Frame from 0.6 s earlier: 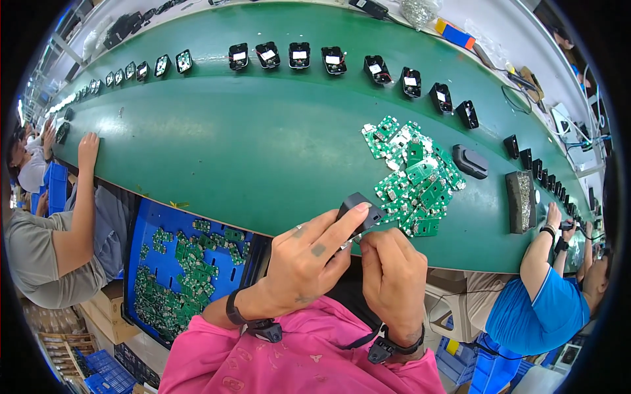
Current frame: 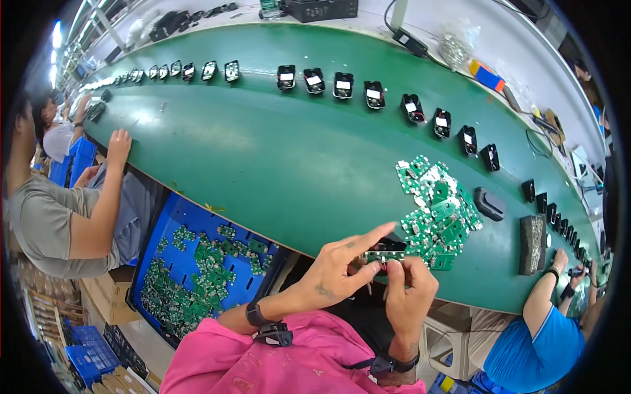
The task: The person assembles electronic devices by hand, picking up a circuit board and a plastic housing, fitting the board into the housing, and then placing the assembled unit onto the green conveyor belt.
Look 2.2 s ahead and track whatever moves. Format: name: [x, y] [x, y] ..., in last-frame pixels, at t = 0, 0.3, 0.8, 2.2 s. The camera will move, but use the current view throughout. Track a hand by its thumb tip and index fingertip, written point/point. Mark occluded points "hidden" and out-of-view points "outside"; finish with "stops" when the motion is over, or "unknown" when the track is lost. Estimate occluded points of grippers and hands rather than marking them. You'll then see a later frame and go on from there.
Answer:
black plastic housing: [388, 246] [386, 253] [390, 263] [382, 258]
green circuit board: [385, 256] [383, 268] [384, 282] [382, 256]
left hand: [373, 267]/[385, 222] [376, 282]/[389, 231] [379, 282]/[398, 243] [370, 261]/[378, 233]
right hand: [392, 263]/[396, 268] [391, 273]/[394, 279] [400, 276]/[396, 293] [389, 257]/[393, 234]

